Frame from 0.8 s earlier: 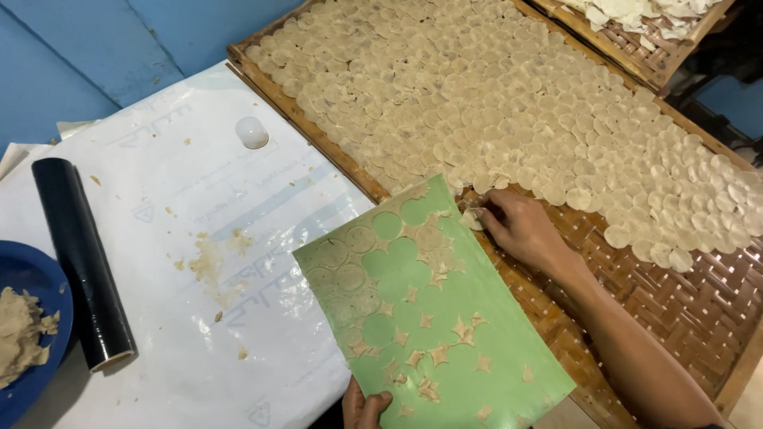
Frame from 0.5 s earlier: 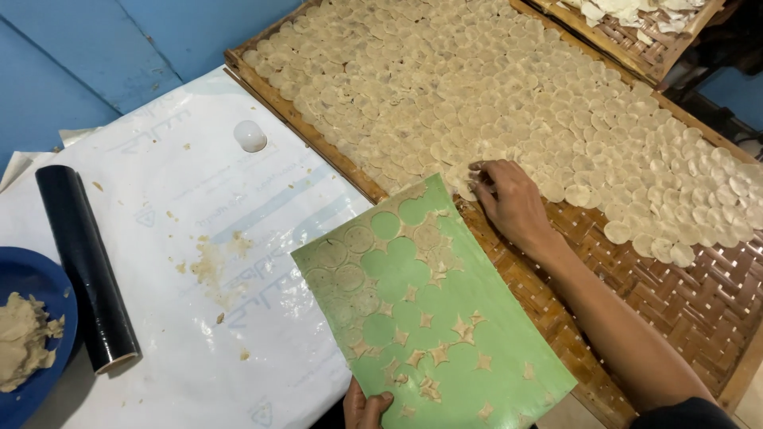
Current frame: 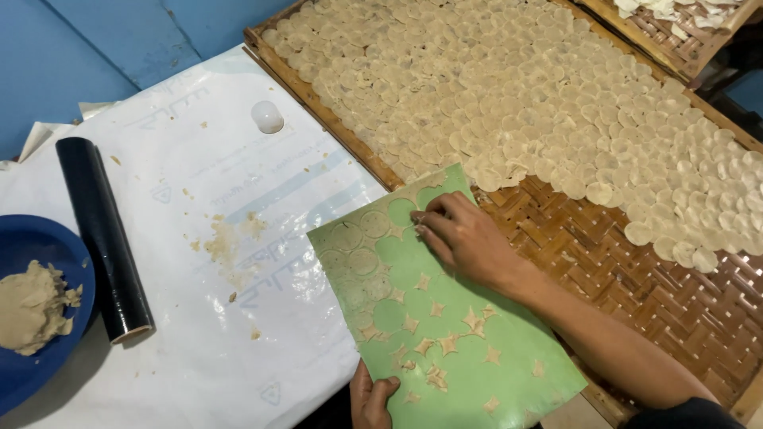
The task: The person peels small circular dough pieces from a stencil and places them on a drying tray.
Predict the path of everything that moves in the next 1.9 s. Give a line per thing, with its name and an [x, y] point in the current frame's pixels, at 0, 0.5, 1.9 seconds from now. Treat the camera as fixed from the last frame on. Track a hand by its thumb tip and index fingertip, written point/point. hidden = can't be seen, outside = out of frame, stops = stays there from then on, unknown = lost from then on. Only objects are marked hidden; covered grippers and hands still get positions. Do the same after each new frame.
green plastic stencil sheet: [441, 304] [442, 307] [423, 323]
small round dough piece: [374, 223] [376, 227] [472, 187]
left hand: [392, 385]/[388, 336] [396, 389]/[391, 338] [398, 428]/[381, 370]
right hand: [421, 231]/[417, 215] [373, 238]/[374, 223] [475, 190]/[475, 180]

